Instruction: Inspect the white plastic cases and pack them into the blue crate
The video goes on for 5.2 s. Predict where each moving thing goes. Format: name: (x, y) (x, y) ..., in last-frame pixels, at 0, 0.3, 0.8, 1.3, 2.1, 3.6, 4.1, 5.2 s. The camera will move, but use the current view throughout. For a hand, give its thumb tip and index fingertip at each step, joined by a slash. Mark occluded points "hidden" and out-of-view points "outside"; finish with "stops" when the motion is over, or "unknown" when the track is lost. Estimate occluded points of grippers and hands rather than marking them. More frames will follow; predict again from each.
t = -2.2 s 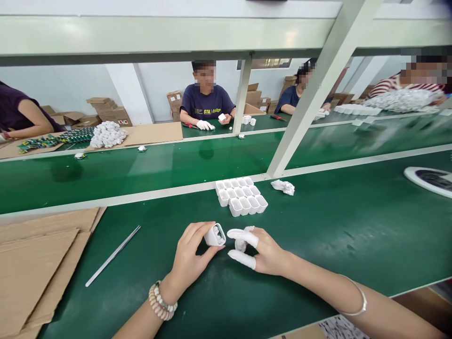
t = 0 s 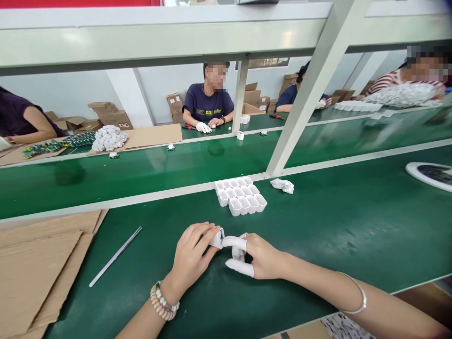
white plastic case: (216, 238) (214, 236) (226, 245) (226, 248) (223, 246) (221, 246) (222, 248) (219, 242)
left hand: (215, 242)/(221, 228) (214, 242)/(220, 228) (229, 259)/(229, 237) (230, 259)/(229, 238) (228, 259)/(227, 237) (226, 248)/(228, 236) (224, 249)/(228, 236) (219, 246)/(223, 231)
right hand: (229, 266)/(220, 250) (229, 278)/(217, 251) (234, 258)/(224, 237) (233, 268)/(221, 245) (234, 260)/(226, 243) (232, 265)/(220, 241) (233, 262)/(222, 241) (234, 260)/(223, 239)

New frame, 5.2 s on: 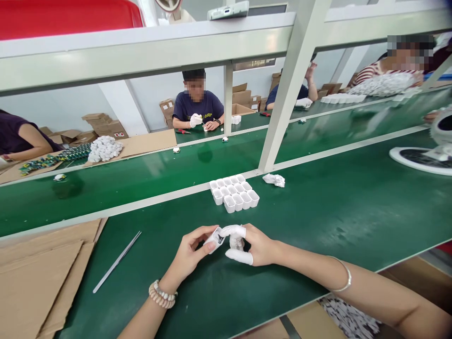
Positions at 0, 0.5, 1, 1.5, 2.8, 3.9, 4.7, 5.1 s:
left hand: (215, 242)/(219, 228) (217, 245)/(219, 229) (220, 250)/(221, 232) (218, 247)/(220, 229) stops
right hand: (229, 254)/(218, 235) (229, 256)/(217, 236) (227, 259)/(216, 239) (227, 256)/(217, 235) (227, 255)/(215, 235) (230, 250)/(216, 238) (230, 248)/(217, 236) (229, 245)/(215, 233)

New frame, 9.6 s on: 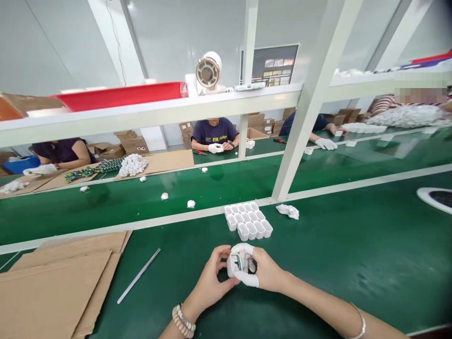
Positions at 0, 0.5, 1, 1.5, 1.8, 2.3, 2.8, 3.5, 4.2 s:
white plastic case: (235, 265) (231, 188) (235, 189) (241, 189) stops
white plastic case: (232, 223) (232, 224) (206, 238) (191, 237) (192, 229) (194, 222) (191, 216) (226, 181) (303, 153)
white-wrapped circuit module: (191, 203) (191, 203) (191, 203) (199, 201) (200, 220) (204, 221) (201, 221) hidden hidden
white-wrapped circuit module: (165, 196) (165, 196) (165, 196) (165, 196) (165, 196) (165, 196) (165, 196) (165, 196) (218, 175)
left hand: (236, 279)/(231, 249) (234, 235)/(235, 224) (212, 242)/(212, 239) (205, 242)/(201, 230) (206, 243)/(202, 228) (209, 245)/(205, 229) (210, 247)/(204, 229) (211, 245)/(205, 228) (215, 250)/(215, 235)
right hand: (237, 277)/(232, 255) (229, 193)/(231, 190) (219, 196)/(218, 191) (209, 209)/(208, 202) (218, 239)/(212, 223) (218, 241)/(213, 230) (215, 242)/(208, 229) (232, 189)/(235, 186) (217, 181)/(218, 180)

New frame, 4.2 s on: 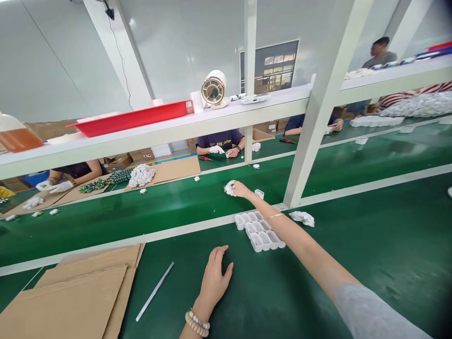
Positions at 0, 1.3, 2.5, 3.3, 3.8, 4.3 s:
white plastic case: (240, 222) (225, 220) (224, 220) (229, 220) stops
white-wrapped circuit module: (229, 189) (243, 216) (233, 214) stops
left hand: (229, 264)/(228, 248) (226, 225)/(231, 208) (229, 224)/(228, 208) (233, 225)/(230, 208) stops
right hand: (226, 190)/(227, 188) (246, 228)/(237, 205) (242, 241)/(232, 212) (239, 242)/(230, 217) (238, 242)/(237, 231) (241, 241)/(242, 233)

